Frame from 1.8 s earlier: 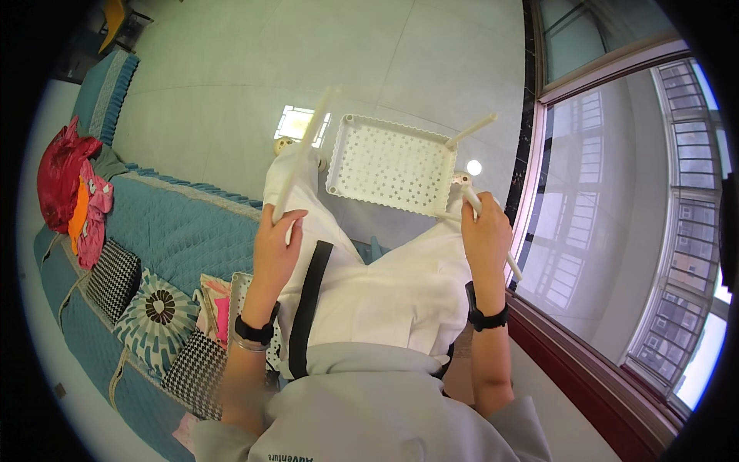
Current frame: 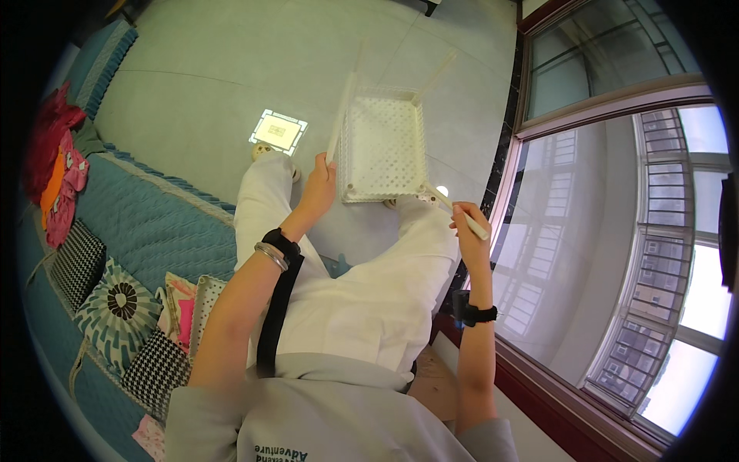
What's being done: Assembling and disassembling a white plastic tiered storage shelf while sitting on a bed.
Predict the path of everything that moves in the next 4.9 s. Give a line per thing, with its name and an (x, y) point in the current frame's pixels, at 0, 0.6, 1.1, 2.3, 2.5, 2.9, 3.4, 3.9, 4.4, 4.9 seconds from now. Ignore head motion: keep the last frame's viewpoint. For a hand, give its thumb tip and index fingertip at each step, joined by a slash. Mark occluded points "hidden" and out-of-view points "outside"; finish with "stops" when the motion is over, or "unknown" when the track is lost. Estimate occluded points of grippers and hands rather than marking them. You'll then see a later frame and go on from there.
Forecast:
white plastic rod: (339, 121) (320, 156) (310, 176) (339, 183) (341, 185) (355, 185) (355, 181) (341, 202) (336, 194) (331, 194)
white plastic rod: (457, 211) (448, 211) (440, 194) (435, 190) (435, 190) (433, 188) (434, 188) (437, 200) (433, 204) (435, 209)
left hand: (333, 165)/(331, 156) (346, 179)/(344, 174) (342, 191)/(339, 186) (341, 190)/(343, 187) (341, 191)/(343, 186) (349, 187)/(361, 172) (355, 202)/(354, 200) (330, 209)/(330, 205) stops
right hand: (458, 206)/(454, 208) (449, 208)/(446, 209) (439, 184)/(442, 197) (432, 180)/(434, 191) (432, 180)/(434, 190) (448, 178)/(450, 171) (448, 194)/(449, 191) (430, 208)/(433, 204) (422, 212)/(422, 210) (416, 214)/(417, 212)

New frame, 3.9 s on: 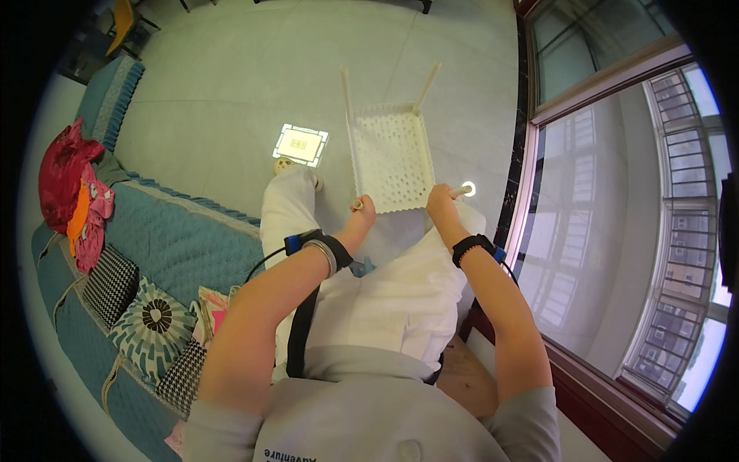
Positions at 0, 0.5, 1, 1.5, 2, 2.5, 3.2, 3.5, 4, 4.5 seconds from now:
white plastic shelf frame with trays and posts: (390, 158) (394, 159) (393, 157) (395, 159) (398, 166) (389, 170) (389, 165) (388, 171) (384, 184) (377, 183)
white star-perforated plastic tray: (241, 320) (241, 320) (241, 320) (241, 320) (241, 320) (241, 320) (241, 320) (241, 320) (241, 320) (258, 333)
white plastic rod: (358, 206) (353, 199) (350, 199) (352, 205) (352, 206) (320, 167) (322, 128) stops
white plastic rod: (455, 194) (453, 198) (456, 200) (456, 201) (452, 203) (379, 242) (369, 227) (343, 214) (331, 210) (319, 206)
left hand: (349, 214)/(348, 210) (348, 209)/(351, 212) (351, 209)/(353, 209) (353, 212)/(357, 214) (354, 219)/(353, 215) (312, 165)/(314, 157) (386, 240)/(385, 232) (343, 218)/(343, 211) (263, 211)/(257, 197) (248, 344)/(235, 335)
right hand: (446, 202)/(448, 198) (439, 207)/(440, 205) (434, 210)/(436, 208) (429, 211)/(433, 205) (442, 211)/(441, 206) (373, 264)/(378, 255) (471, 137)/(473, 126) (474, 173)/(472, 171) (460, 213)/(460, 214) (468, 206)/(466, 211)

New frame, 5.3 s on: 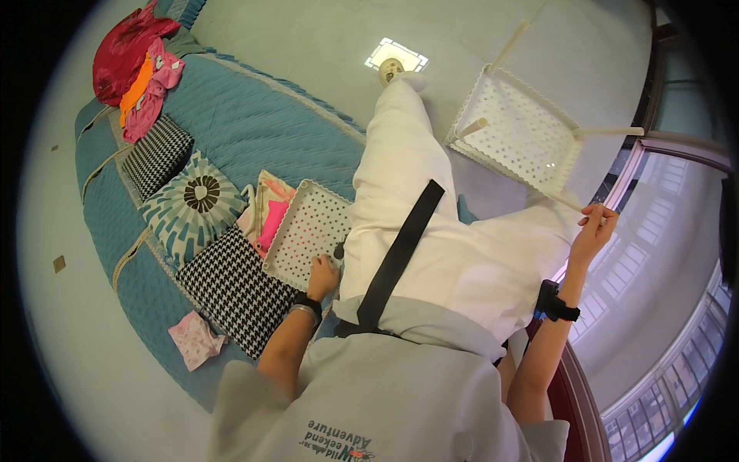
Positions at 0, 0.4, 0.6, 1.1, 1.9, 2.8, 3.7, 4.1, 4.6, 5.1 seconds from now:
white star-perforated plastic tray: (309, 234) (309, 234) (309, 234) (309, 234) (316, 238) (307, 124) (470, 145) (485, 183) (639, 204) (624, 187)
black caster wheel: (339, 249) (339, 249) (339, 249) (339, 249) (339, 249) (339, 249) (499, 233) (484, 259) (286, 218) hidden
black caster wheel: (327, 268) (324, 261) (315, 259) (290, 252) (250, 239) hidden hidden hidden hidden hidden
left hand: (336, 269)/(328, 255) (338, 262)/(332, 249) (344, 255)/(338, 237) (352, 246)/(343, 233) (276, 238)/(272, 229) (243, 147)/(239, 125) (485, 254)/(500, 231) (478, 269)/(486, 253) (293, 216)/(288, 210) (298, 194)/(284, 179)
right hand: (598, 206)/(595, 208) (598, 203)/(593, 206) (598, 203)/(593, 206) (596, 203)/(592, 206) (600, 204)/(596, 208) (586, 205)/(587, 201) (548, 202)/(542, 192) (562, 246)/(564, 234) (625, 300)/(630, 293) (623, 291)/(637, 284)

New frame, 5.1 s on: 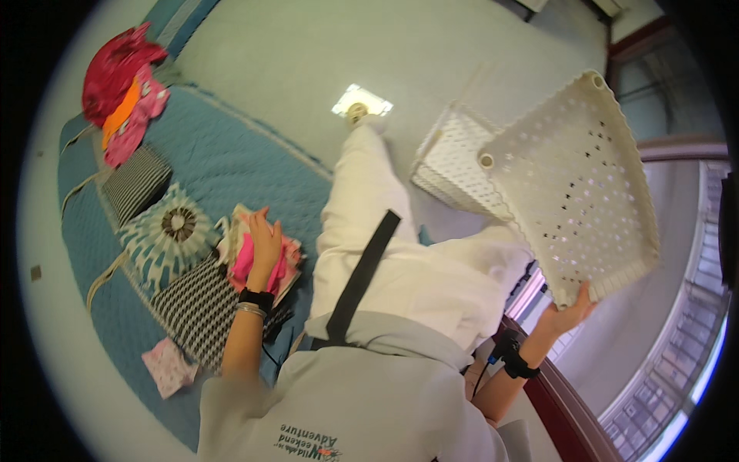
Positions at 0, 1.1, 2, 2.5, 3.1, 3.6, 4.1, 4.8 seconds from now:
white star-perforated plastic tray: (572, 191) (506, 158) (497, 158) (498, 158) (490, 159) (485, 160) stops
left hand: (276, 223)/(264, 208) (405, 181)/(408, 165) (403, 181)/(403, 162) (425, 127)/(414, 135) (408, 128)/(407, 140) (403, 129)/(401, 141) (404, 129)/(402, 139) (396, 132)/(398, 139)
right hand: (586, 282)/(601, 275) (563, 227)/(568, 213) (554, 220)/(558, 209) (555, 219)/(556, 210) (551, 244)/(538, 231) (515, 248)/(525, 226) (517, 247)/(526, 231) (523, 249)/(523, 235)

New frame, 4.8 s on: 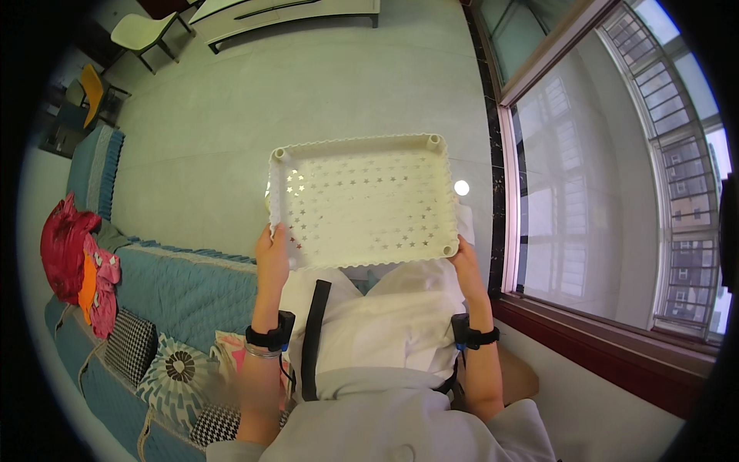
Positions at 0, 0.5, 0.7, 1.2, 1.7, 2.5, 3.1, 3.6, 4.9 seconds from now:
left hand: (276, 225)/(283, 227) (272, 228)/(290, 221) (272, 249)/(290, 243) (310, 262)/(309, 245) (312, 263)/(307, 245) (295, 212)/(309, 238) (299, 228)/(308, 237) (297, 232)/(308, 240) (402, 263)/(396, 226)
right hand: (442, 247)/(437, 234) (462, 209)/(465, 200) (464, 204)/(462, 194) (467, 197)/(465, 187) (469, 197)/(469, 188) (474, 205)/(480, 190) (472, 216)/(478, 201) (469, 220)/(477, 204) (453, 229)/(453, 212)

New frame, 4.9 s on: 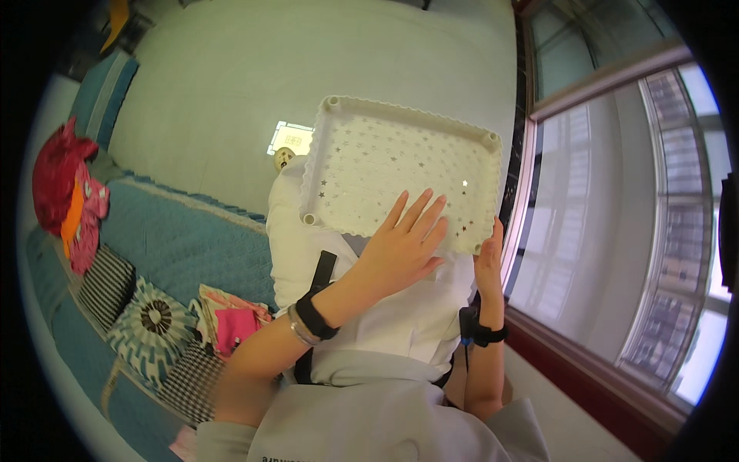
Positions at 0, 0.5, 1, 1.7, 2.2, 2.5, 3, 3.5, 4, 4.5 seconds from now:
white plastic shelf frame with trays and posts: hidden hidden (407, 168) (391, 166) hidden hidden hidden hidden hidden hidden
white star-perforated plastic tray: (402, 173) (391, 167) (340, 140) (326, 149) (372, 145) (405, 153) (411, 160) stops
left hand: (436, 260)/(442, 222) (435, 244)/(458, 209) (367, 209)/(391, 183) (343, 214)/(362, 191) (418, 211)/(430, 177) (317, 140)/(297, 122) (321, 141)/(328, 164) (322, 145)/(327, 165) (323, 149)/(320, 171) (328, 155)/(327, 170)
right hand: (484, 236)/(484, 217) (444, 246)/(441, 234) (401, 204)/(400, 193) (377, 214)/(374, 201) (440, 194)/(431, 184) (480, 204)/(477, 192) (496, 180)/(478, 186) (492, 169)/(490, 183) (485, 169)/(486, 178) (482, 174)/(485, 180)

